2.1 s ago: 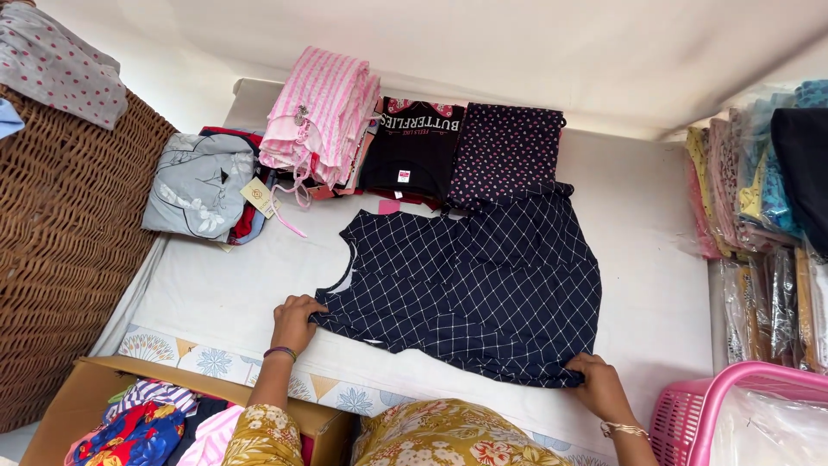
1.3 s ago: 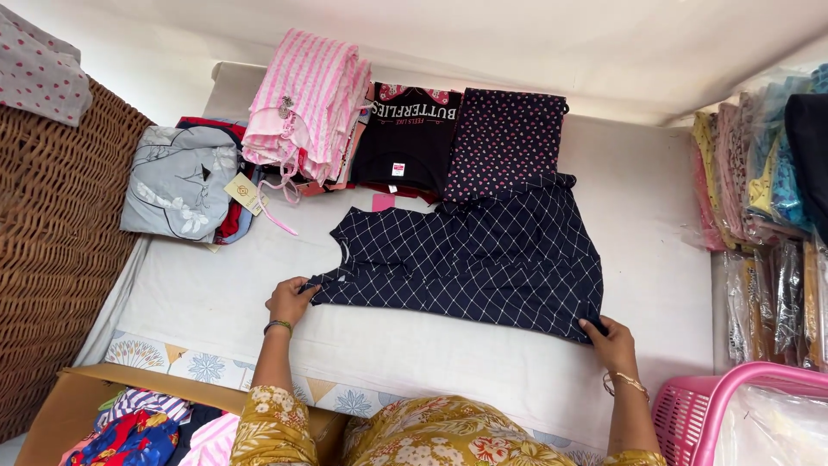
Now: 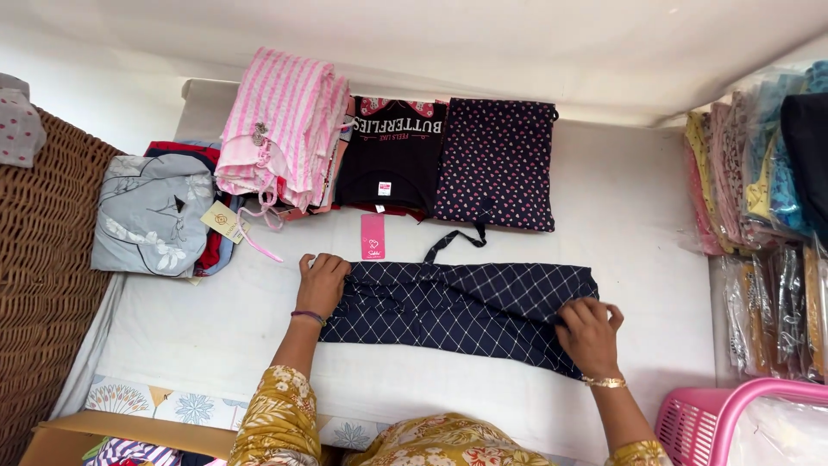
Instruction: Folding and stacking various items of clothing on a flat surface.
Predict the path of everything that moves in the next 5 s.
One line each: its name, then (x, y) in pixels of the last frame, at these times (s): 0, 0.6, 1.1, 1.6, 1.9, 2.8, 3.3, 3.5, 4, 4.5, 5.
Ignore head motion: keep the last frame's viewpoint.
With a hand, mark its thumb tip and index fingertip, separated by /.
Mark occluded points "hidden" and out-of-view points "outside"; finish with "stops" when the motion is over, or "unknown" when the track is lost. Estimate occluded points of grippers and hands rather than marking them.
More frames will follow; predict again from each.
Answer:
navy checked sleeveless top: (453, 311) (453, 311) (453, 314) (447, 304) (442, 304) (441, 306) (436, 313) (432, 309) (430, 306) (407, 311) (406, 310)
left hand: (341, 275)/(348, 271) (400, 292)/(389, 263) (430, 320)/(429, 296) (517, 368)/(524, 322) (515, 400)/(526, 357) (539, 356)/(540, 320) (495, 308)/(507, 275) (496, 325)/(507, 291) (507, 310)/(520, 269) (448, 291)/(477, 293) (459, 324)/(434, 277)
right hand: (561, 323)/(562, 312) (499, 309)/(509, 279) (534, 352)/(551, 323) (563, 341)/(566, 332) (561, 307)/(605, 305) (566, 279)/(572, 279) (576, 327)/(573, 319) (557, 323)/(566, 325) (569, 328)/(579, 326) (488, 341)/(486, 300) (480, 380)/(493, 319)

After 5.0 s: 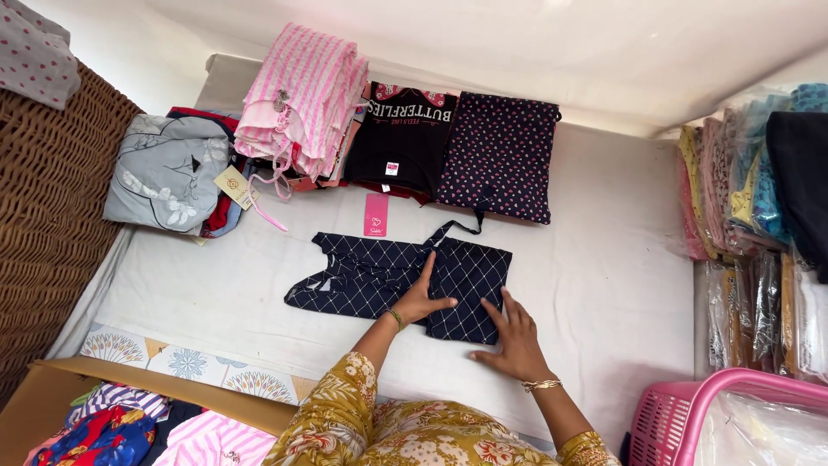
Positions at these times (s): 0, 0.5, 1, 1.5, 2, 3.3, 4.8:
navy checked sleeveless top: (404, 280) (403, 279) (400, 281) (399, 281) (404, 278) (405, 282) (438, 309)
left hand: (454, 297)/(433, 252) (462, 276)/(451, 254) (457, 280)/(458, 259) (456, 263)/(447, 240) (428, 315)/(436, 311) (377, 279)/(373, 262) (404, 305)/(407, 313)
right hand: (469, 350)/(487, 294) (497, 278)/(505, 257) (489, 271)/(485, 255) (495, 263)/(508, 245) (499, 291)/(498, 289) (448, 306)/(458, 288) (471, 324)/(470, 324)

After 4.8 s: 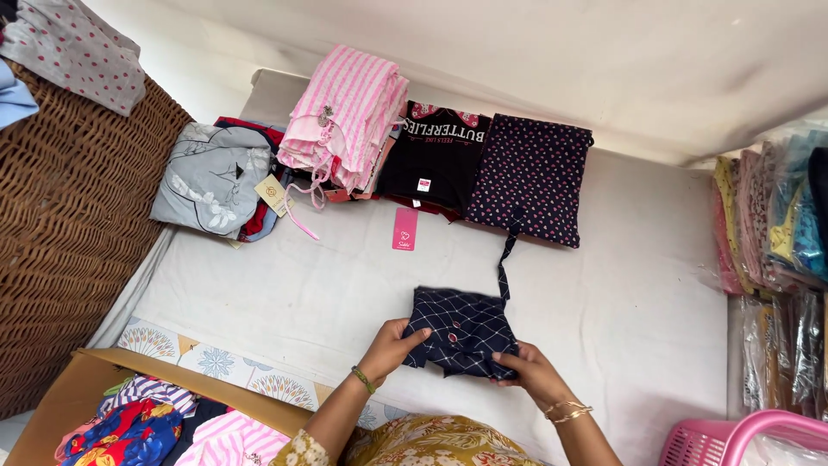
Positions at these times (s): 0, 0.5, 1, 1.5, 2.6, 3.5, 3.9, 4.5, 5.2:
navy checked sleeveless top: (459, 333) (460, 103) (433, 137) (435, 149) stops
pink striped sleeveless top: (235, 441) hidden hidden hidden (473, 351) (502, 325) (448, 280) (491, 309) (528, 271)
left hand: (428, 327)/(430, 335) (414, 128)/(402, 104) (391, 168)/(382, 143) (160, 350)/(141, 339) (451, 379)/(482, 346) (436, 323)/(438, 318) (457, 358)/(456, 315) (541, 309)/(547, 294) (417, 197)/(415, 185)
right hand: (494, 351)/(492, 351) (485, 152)/(484, 143) (453, 195)/(456, 194) (468, 341)/(465, 320) (489, 349)/(495, 331) (554, 331)/(576, 318) (489, 348)/(495, 328) (567, 337)/(562, 316) (494, 331)/(499, 297)

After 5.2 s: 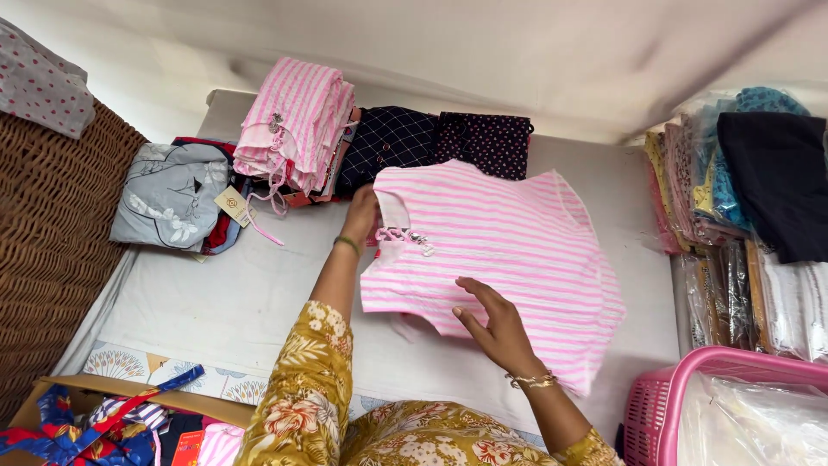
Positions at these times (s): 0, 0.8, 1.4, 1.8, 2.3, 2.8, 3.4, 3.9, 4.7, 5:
pink striped sleeveless top: (492, 259) (484, 270) (491, 274) (492, 273) (488, 281) (512, 354) (468, 335) (452, 317) (459, 291) (460, 286)
left hand: (382, 200)/(380, 189) (371, 289)/(366, 290) (371, 297)/(369, 298) (366, 295)/(365, 295) (372, 282)/(365, 284) (293, 324)/(295, 316) (330, 269)/(333, 266) (354, 274)/(343, 260) (355, 281)/(354, 282) (356, 278)/(351, 267)
right hand: (460, 315)/(463, 283) (541, 360)/(541, 342) (544, 318)/(571, 300) (498, 320)/(521, 294) (561, 330)/(579, 322) (705, 397)/(728, 372) (586, 291)/(598, 275) (536, 286)/(548, 270) (565, 296)/(564, 288) (495, 280)/(508, 254)

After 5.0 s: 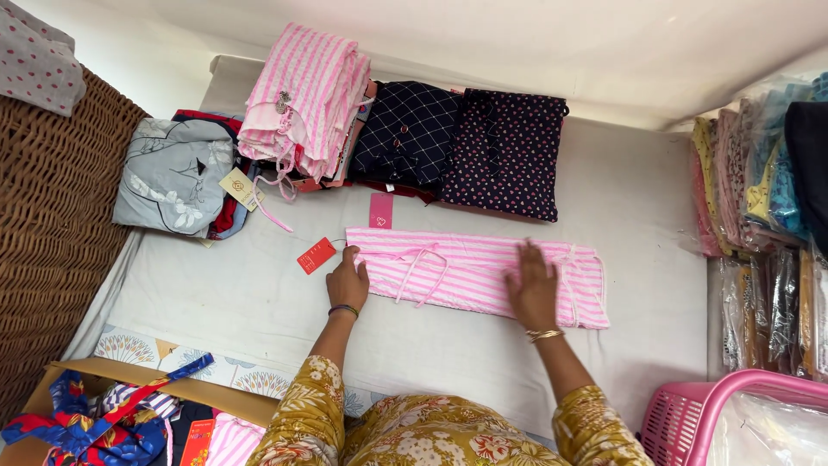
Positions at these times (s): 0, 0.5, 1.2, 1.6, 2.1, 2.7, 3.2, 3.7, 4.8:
pink striped sleeveless top: (474, 276) (473, 275) (429, 272) (457, 272) (458, 274) (440, 282) (451, 295) (360, 110) (315, 78)
left hand: (365, 264)/(359, 252) (360, 265)/(343, 248) (347, 239)/(337, 236) (502, 283)/(495, 257) (428, 299)/(390, 280) (414, 284)/(400, 278) (427, 299)/(428, 285) (316, 110)/(325, 88) (353, 92)/(353, 44)
right hand: (511, 271)/(526, 243) (542, 275)/(569, 254) (549, 288)/(541, 277) (536, 262)/(521, 251) (497, 260)/(502, 231) (472, 303)/(475, 291) (482, 311)/(484, 277) (399, 151)/(423, 93) (414, 256)/(417, 234)

